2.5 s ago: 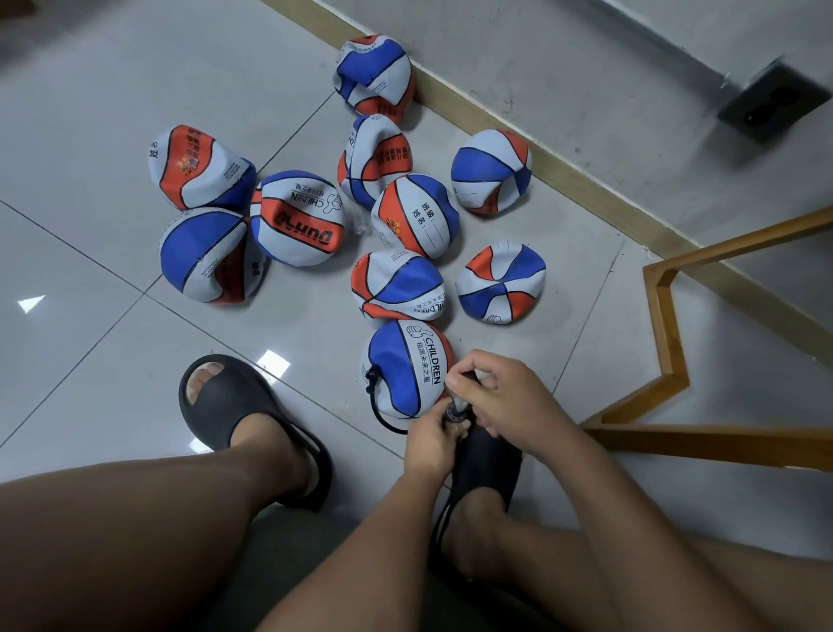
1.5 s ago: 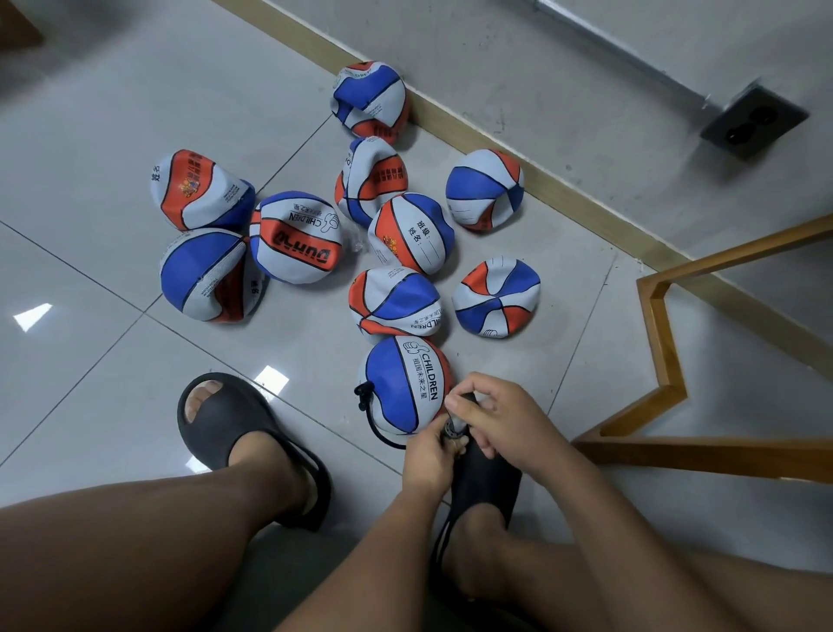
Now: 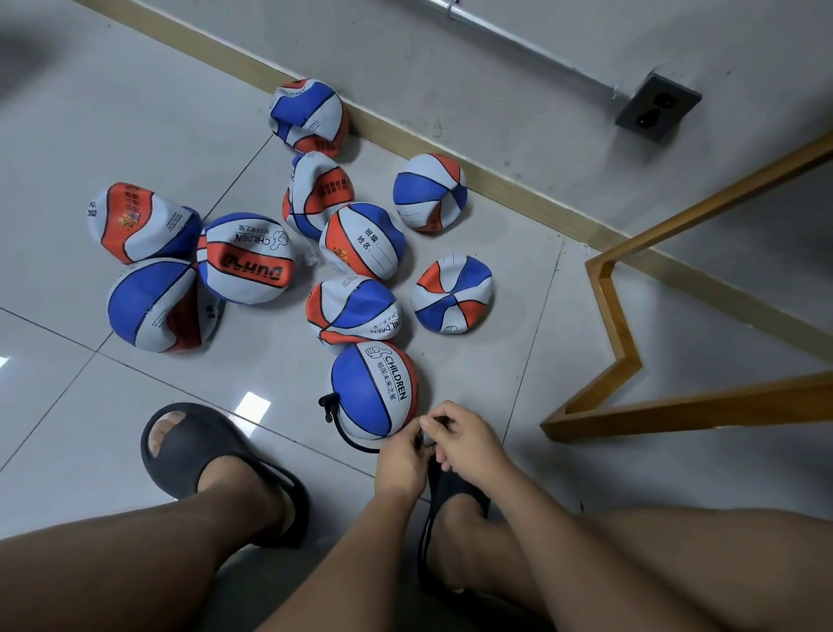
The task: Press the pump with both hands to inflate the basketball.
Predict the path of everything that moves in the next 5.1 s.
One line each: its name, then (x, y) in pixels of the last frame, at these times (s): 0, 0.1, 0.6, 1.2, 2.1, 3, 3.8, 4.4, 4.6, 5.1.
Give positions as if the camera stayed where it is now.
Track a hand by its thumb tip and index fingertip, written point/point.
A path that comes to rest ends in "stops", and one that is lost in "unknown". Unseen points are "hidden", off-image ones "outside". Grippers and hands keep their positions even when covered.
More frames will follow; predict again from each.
right hand: (422, 419)/(425, 430) (417, 407)/(421, 419) (426, 417)/(424, 425) (417, 399)/(419, 409) (416, 397)/(419, 410) (412, 406)/(415, 417) (415, 397)/(420, 411) (414, 392)/(425, 411) (413, 397)/(422, 414) (425, 414)/(432, 431)

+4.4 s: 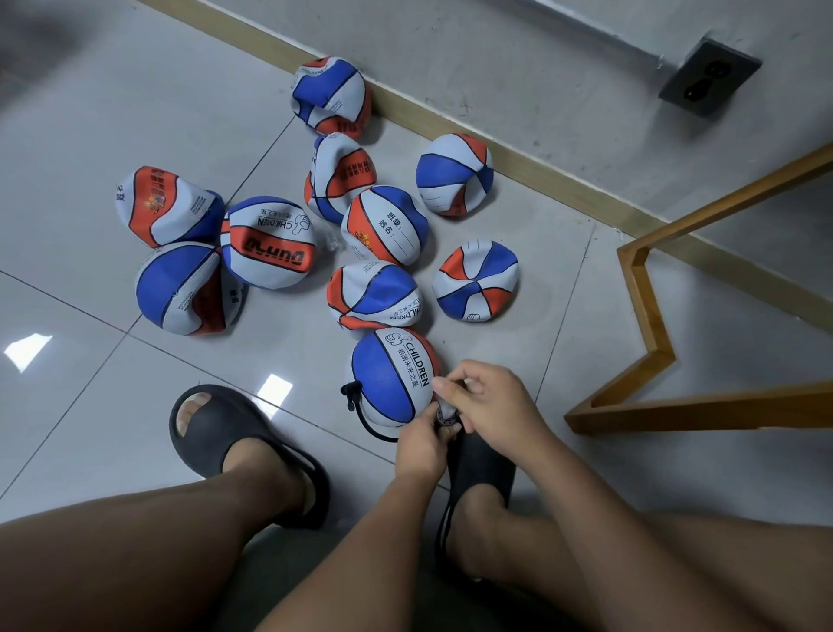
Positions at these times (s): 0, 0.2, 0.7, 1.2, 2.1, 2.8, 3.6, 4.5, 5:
right hand: (437, 382)/(448, 401) (436, 387)/(445, 404) (447, 404)/(454, 421) (439, 401)/(443, 413) (443, 406)/(444, 418) (439, 393)/(444, 408) (434, 386)/(445, 405) (430, 404)/(438, 410) (427, 395)/(441, 405)

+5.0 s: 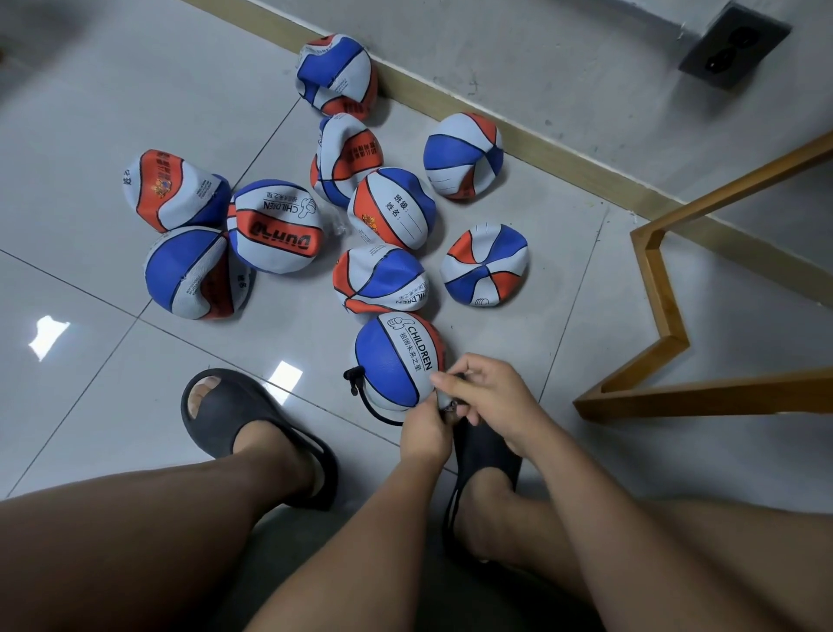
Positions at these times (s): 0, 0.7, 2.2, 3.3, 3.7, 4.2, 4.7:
black hand pump with hose: (448, 405) (455, 415) (451, 409) (457, 419) (452, 402) (455, 413) (448, 406)
right hand: (434, 379)/(448, 390) (452, 395)/(455, 405) (446, 387)/(448, 397) (454, 398)/(460, 412) (445, 377)/(451, 392) (449, 392)/(454, 406) (441, 382)/(446, 394)

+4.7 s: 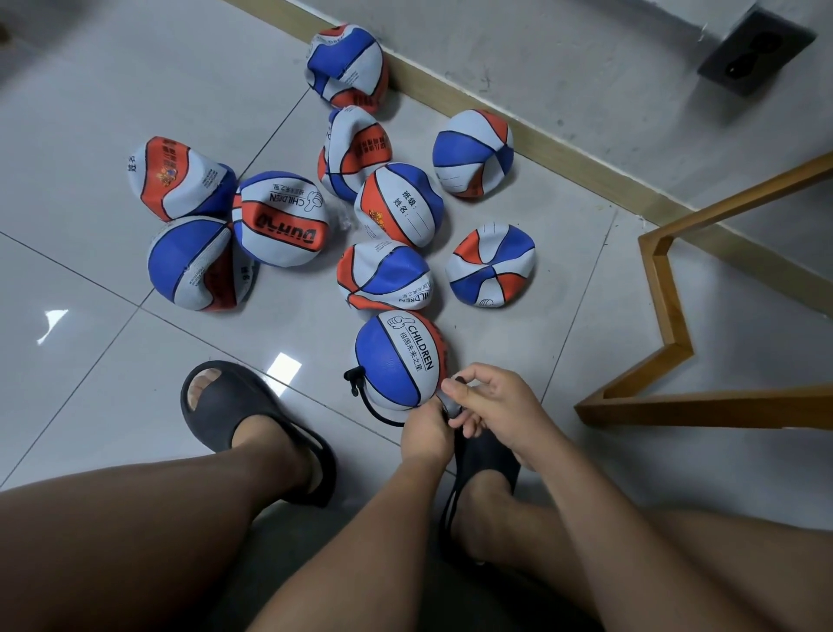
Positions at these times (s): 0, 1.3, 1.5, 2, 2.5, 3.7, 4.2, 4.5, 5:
left hand: (453, 406)/(457, 422) (459, 410)/(467, 414) (454, 408)/(460, 416) (453, 412)/(461, 420) (447, 408)/(454, 411) (441, 421)/(449, 423) (445, 417)/(449, 421) (449, 417)/(453, 420) (451, 417)/(460, 421)
right hand: (444, 382)/(449, 395) (456, 397)/(457, 409) (450, 377)/(458, 395) (452, 389)/(455, 405) (450, 361)/(454, 383) (445, 385)/(450, 401) (442, 375)/(448, 394) (446, 375)/(449, 392) (454, 395)/(459, 414)

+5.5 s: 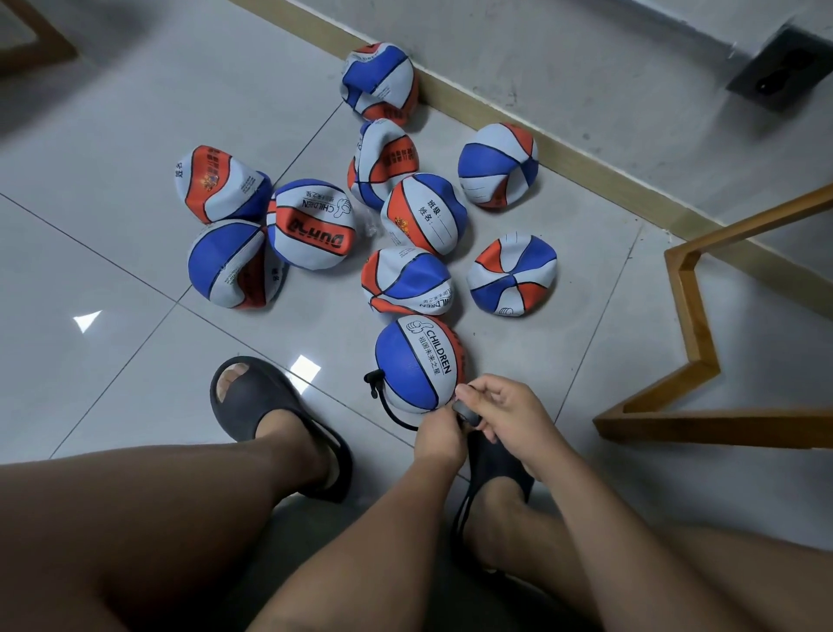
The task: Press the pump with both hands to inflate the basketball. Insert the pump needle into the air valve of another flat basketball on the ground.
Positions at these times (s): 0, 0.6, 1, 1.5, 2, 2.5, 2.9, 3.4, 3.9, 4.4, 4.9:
black hand pump with hose: (466, 413) (469, 404) (466, 420) (466, 418) (469, 414) (471, 408) (472, 400) (499, 419) (566, 390) (594, 329) (593, 333)
red, white and blue basketball: (419, 364) (419, 364) (419, 364) (419, 364) (419, 364) (428, 365) (430, 366) (415, 376) (386, 403) stops
left hand: (465, 424)/(469, 429) (466, 419)/(470, 420) (463, 422)/(469, 429) (461, 426)/(467, 416) (402, 381)/(396, 384) (407, 367)/(385, 395) (383, 377)/(382, 401) (458, 375)/(437, 394) (532, 355)/(529, 348) (584, 313)/(562, 315) (516, 371)/(501, 344)
right hand: (459, 388)/(463, 404) (462, 375)/(466, 395) (460, 397)/(462, 413) (476, 392)/(474, 415) (456, 394)/(484, 414) (459, 403)/(483, 400) (469, 399)/(487, 398) (514, 410)/(532, 416) (586, 375)/(597, 368) (581, 329)/(588, 313) (580, 341)/(601, 341)

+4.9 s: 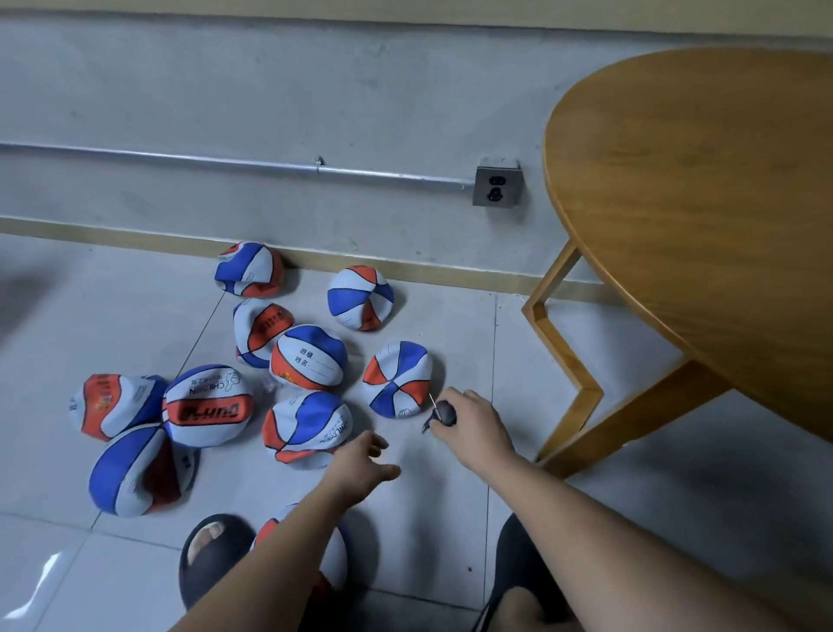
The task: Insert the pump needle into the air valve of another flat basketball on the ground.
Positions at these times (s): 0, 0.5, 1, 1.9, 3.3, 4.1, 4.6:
black hand pump with hose: (442, 416) (427, 418) (433, 420) (477, 402) (459, 415) (398, 494) (390, 540)
red, white and blue basketball: (299, 552) (292, 567) (331, 515) (454, 297) (457, 391) (457, 391) hidden
flat red, white and blue basketball: (398, 379) (398, 379) (398, 379) (398, 379) (389, 355) (278, 322) (331, 367)
left hand: (401, 473)/(385, 452) (340, 582)/(330, 505) (370, 534)/(355, 462) (462, 303)/(434, 256) (400, 370)/(371, 305) (144, 275)/(238, 285) (204, 304)/(263, 294)
right hand: (436, 425)/(451, 420) (419, 426)/(436, 417) (424, 431)/(441, 423) (467, 401)/(487, 398) (458, 377)/(473, 382) (426, 338)/(421, 251) (379, 395)/(349, 313)

